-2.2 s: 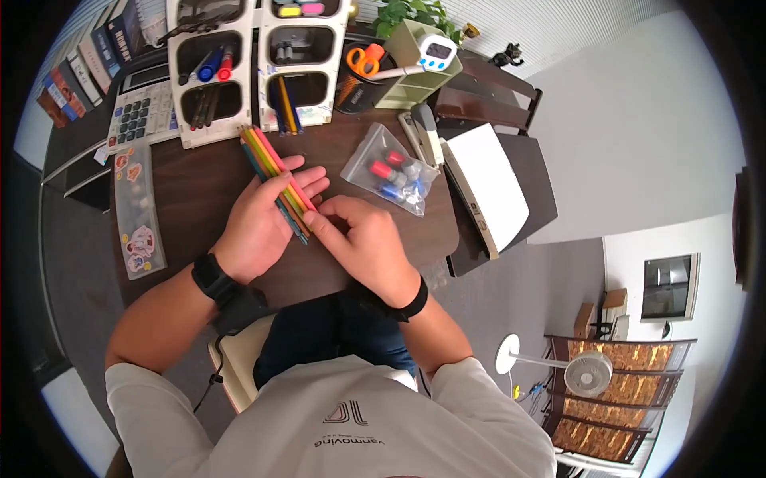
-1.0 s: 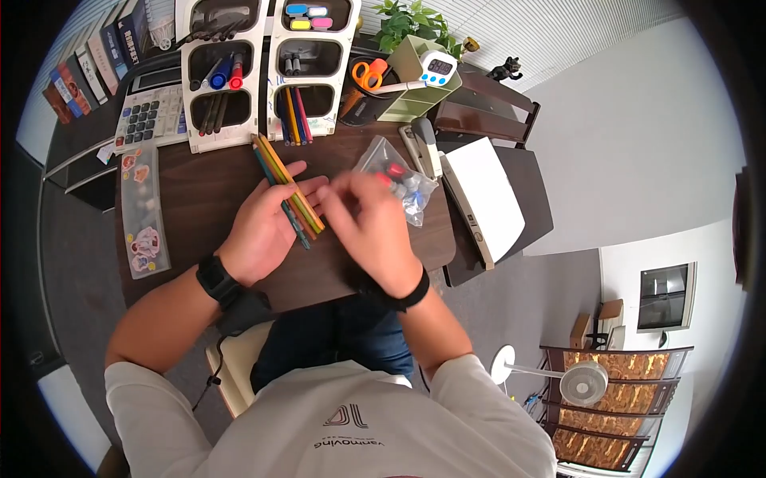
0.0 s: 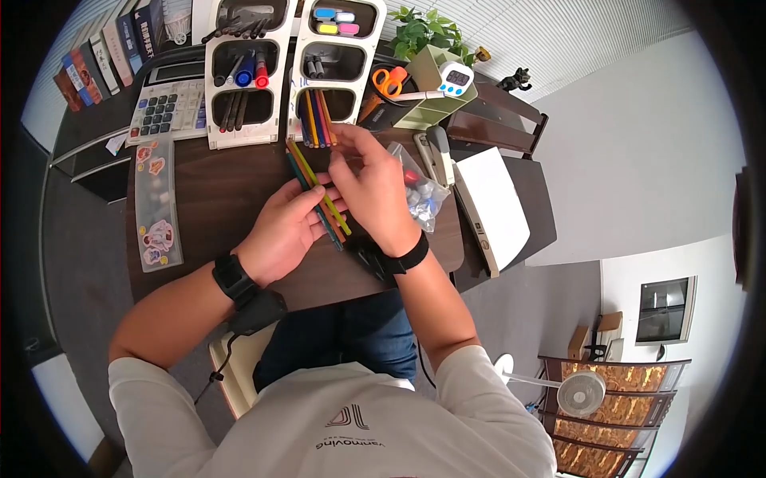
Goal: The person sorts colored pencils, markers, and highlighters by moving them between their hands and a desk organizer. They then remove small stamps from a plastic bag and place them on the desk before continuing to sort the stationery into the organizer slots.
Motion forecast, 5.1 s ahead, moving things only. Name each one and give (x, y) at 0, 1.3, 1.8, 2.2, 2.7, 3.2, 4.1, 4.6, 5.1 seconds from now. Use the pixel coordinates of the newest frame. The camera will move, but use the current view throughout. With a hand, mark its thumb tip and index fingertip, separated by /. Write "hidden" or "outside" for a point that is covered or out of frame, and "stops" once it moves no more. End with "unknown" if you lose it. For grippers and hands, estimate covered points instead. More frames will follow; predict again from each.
yellow-green colored pencil: (320, 189) (335, 117) (335, 119) (335, 119) (335, 119) (335, 119) hidden hidden hidden
brown colored pencil: (317, 197) (314, 196) (310, 185) (395, 184) (338, 119) (348, 123) hidden hidden hidden
dark green colored pencil: (314, 201) (311, 206) (306, 204) (314, 207) (314, 205) (326, 222) hidden hidden hidden
bunch of dark pencils: (235, 112) (235, 112) (235, 112) (235, 112) (235, 112) (235, 112) (235, 112) (241, 104) (272, 139)
left hand: (318, 187)/(332, 176) (315, 180)/(336, 176) (307, 178)/(332, 175) (313, 176)/(344, 178) (305, 164)/(323, 193) (328, 182)/(328, 213) (275, 138)/(325, 139) (296, 157)/(324, 148) (308, 168)/(322, 154)
right hand: (334, 158)/(335, 132) (349, 162)/(346, 130) (346, 229)/(348, 217) (434, 226)/(441, 210) (348, 164)/(344, 131) (346, 292)/(354, 240) (308, 143)/(308, 127) (234, 156)/(227, 133) (315, 159)/(313, 131)

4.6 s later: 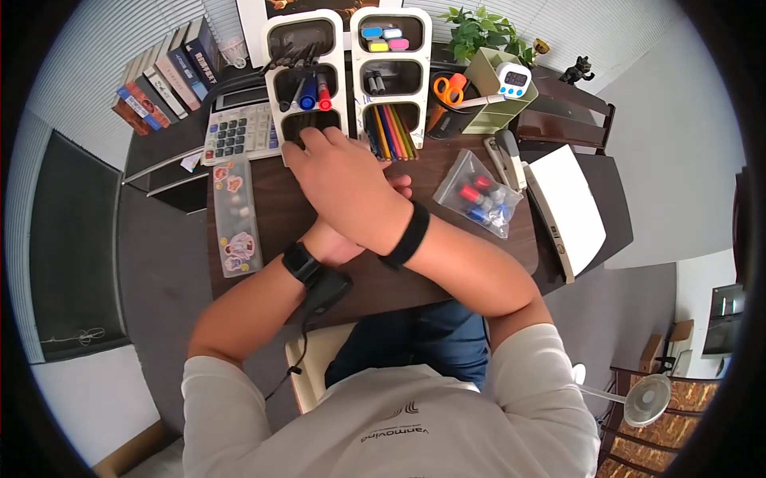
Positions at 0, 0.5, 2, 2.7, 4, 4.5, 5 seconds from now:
bunch of dark pencils: (309, 124) (340, 158) (316, 134) stops
black marker: (291, 96) (291, 96) hidden hidden hidden (453, 263) (434, 267)
red and white marker: (324, 94) (324, 94) (324, 94) (322, 97) (294, 171) (443, 235) (423, 234)
blue marker: (308, 94) (308, 94) (308, 94) hidden (306, 169) (451, 243) (428, 244)
white marker with green end: hidden hidden hidden hidden (337, 178) (460, 258) (432, 260)
left hand: (366, 172)/(394, 160) (379, 181)/(392, 166) (311, 146)/(327, 147) (340, 115)/(334, 74) (296, 226)/(279, 190) (428, 263)/(427, 248) (421, 279)/(419, 252)
right hand: (307, 173)/(297, 154) (380, 176)/(375, 151) (430, 270)/(426, 258) (432, 273)/(428, 261) (423, 280)/(419, 262) (456, 254)/(437, 244) (420, 265)/(423, 236)

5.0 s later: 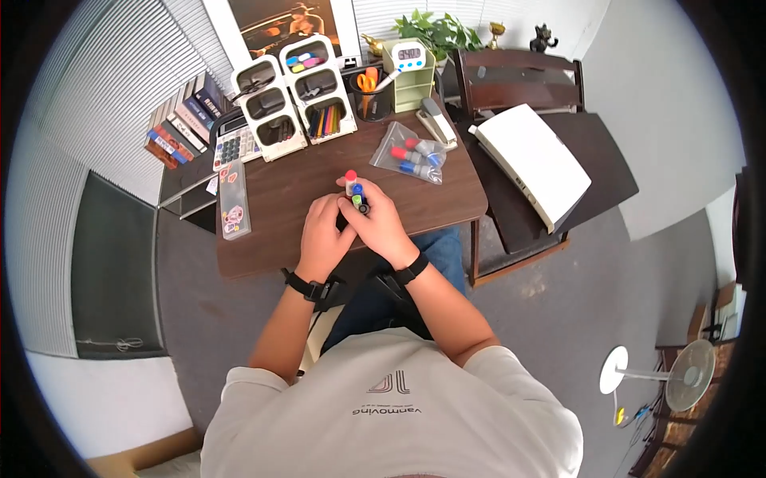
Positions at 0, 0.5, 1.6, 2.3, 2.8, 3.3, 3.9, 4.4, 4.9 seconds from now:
black marker: (364, 208) (351, 224) (261, 186) (235, 103) (213, 106) stops
red and white marker: (351, 184) (356, 193) (281, 191) (281, 194) (276, 198) (278, 165) (260, 114) stops
blue marker: (357, 191) (350, 185) (266, 194) (268, 200) (264, 203) (269, 201) (272, 204) (273, 180) (271, 117)
white marker with green end: (357, 201) (357, 206) (274, 210) stops
left hand: (355, 219)/(347, 196) (352, 216)/(347, 204) (282, 201)/(291, 190) (273, 198)/(285, 187) (266, 197)/(279, 189) (269, 196)/(285, 185) (256, 200)/(276, 193) (258, 195)/(283, 180) (257, 198)/(276, 189)
right hand: (342, 201)/(344, 181) (328, 215)/(334, 183) (292, 215)/(297, 185) (266, 117)/(263, 102) (250, 149)/(245, 131) (279, 162)/(273, 144) (251, 131)/(246, 112) (277, 175)/(280, 163) (259, 116)/(254, 107)

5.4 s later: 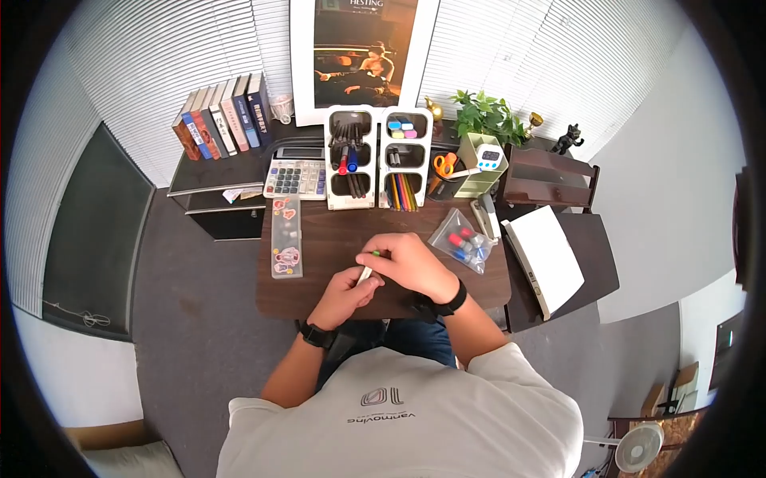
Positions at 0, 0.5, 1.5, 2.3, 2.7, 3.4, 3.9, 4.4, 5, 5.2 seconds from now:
white marker with green end: (367, 270) (373, 163) hidden (362, 158) stops
bunch of black pens: (347, 134) (347, 134) (342, 137) (354, 249) (402, 273) (390, 251) (352, 249) (341, 250) (333, 254) (340, 252)
black pen: hidden hidden hidden hidden hidden hidden hidden (361, 143) (346, 130) (346, 130)
left hand: (374, 280)/(378, 283) (353, 263)/(364, 265) (346, 261)/(357, 263) (380, 249)/(375, 252) (400, 273)/(393, 273) (389, 264)/(393, 267) (356, 253)/(370, 251) (349, 250)/(356, 237) (338, 250)/(353, 247) (345, 251)/(361, 249)
right hand: (363, 259)/(366, 256) (377, 173)/(379, 163) (345, 144)/(338, 138) (397, 292)/(397, 277) (390, 284)/(396, 258) (401, 268)/(396, 254) (376, 292)/(372, 275) (366, 166)/(365, 151) (357, 257)/(356, 239) (369, 283)/(364, 267)

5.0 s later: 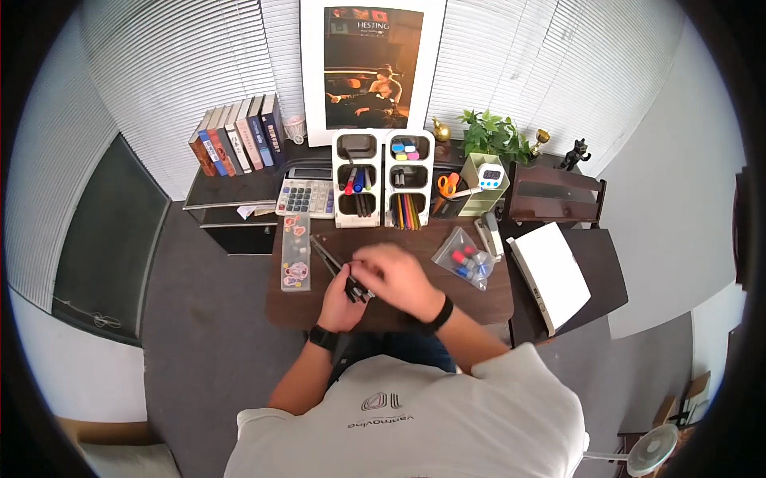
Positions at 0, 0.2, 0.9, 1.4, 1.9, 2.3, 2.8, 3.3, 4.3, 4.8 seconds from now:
bunch of black pens: (339, 269) (344, 267) (339, 267) (315, 226) (326, 189) (331, 208) (323, 225) (344, 287) (328, 280) (339, 281)
white three-slot desk organizer: (357, 178) (357, 178) (357, 178) (357, 178) (358, 178) (364, 197) (359, 204) stops
left hand: (344, 265)/(358, 263) (350, 266)/(366, 265) (345, 265)/(358, 265) (329, 225)/(336, 226) (343, 203)/(336, 204) (351, 224)/(343, 224) (348, 236)/(340, 231) (343, 281)/(360, 281) (333, 277)/(346, 267) (338, 279)/(351, 269)
right hand: (360, 271)/(359, 254) (372, 297)/(367, 281) (366, 164)/(364, 153) (372, 167)/(365, 155) (360, 168)/(355, 160) (355, 188)/(351, 180) (353, 213)/(348, 194) (377, 330)/(373, 308) (356, 203)/(354, 185) (368, 316)/(373, 308)

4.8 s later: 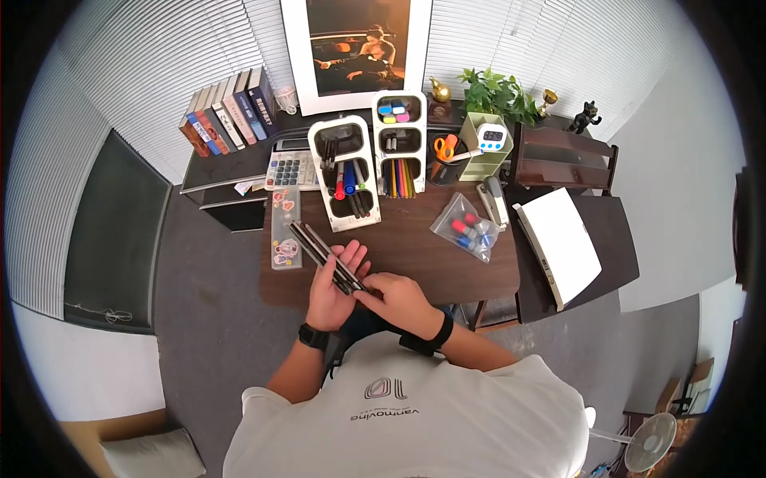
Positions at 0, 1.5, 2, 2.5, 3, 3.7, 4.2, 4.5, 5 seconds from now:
bunch of black pens: (328, 258) (323, 264) (317, 256) (322, 258) (325, 262) (333, 271) (330, 276) (349, 269) (342, 266)
left hand: (327, 256)/(340, 245) (325, 256)/(346, 241) (325, 252)/(342, 248) (324, 255)/(348, 251) (329, 258)/(353, 254) (332, 263)/(355, 260) (345, 269)/(364, 270) (382, 292)/(380, 291) (365, 279)/(371, 293)
right hand: (359, 295)/(365, 285) (373, 272)/(373, 264) (360, 175)/(360, 163) (361, 294)/(358, 273) (431, 220)/(435, 209) (370, 290)/(371, 281) (378, 275)/(375, 259) (356, 285)/(357, 270) (378, 167)/(379, 151)

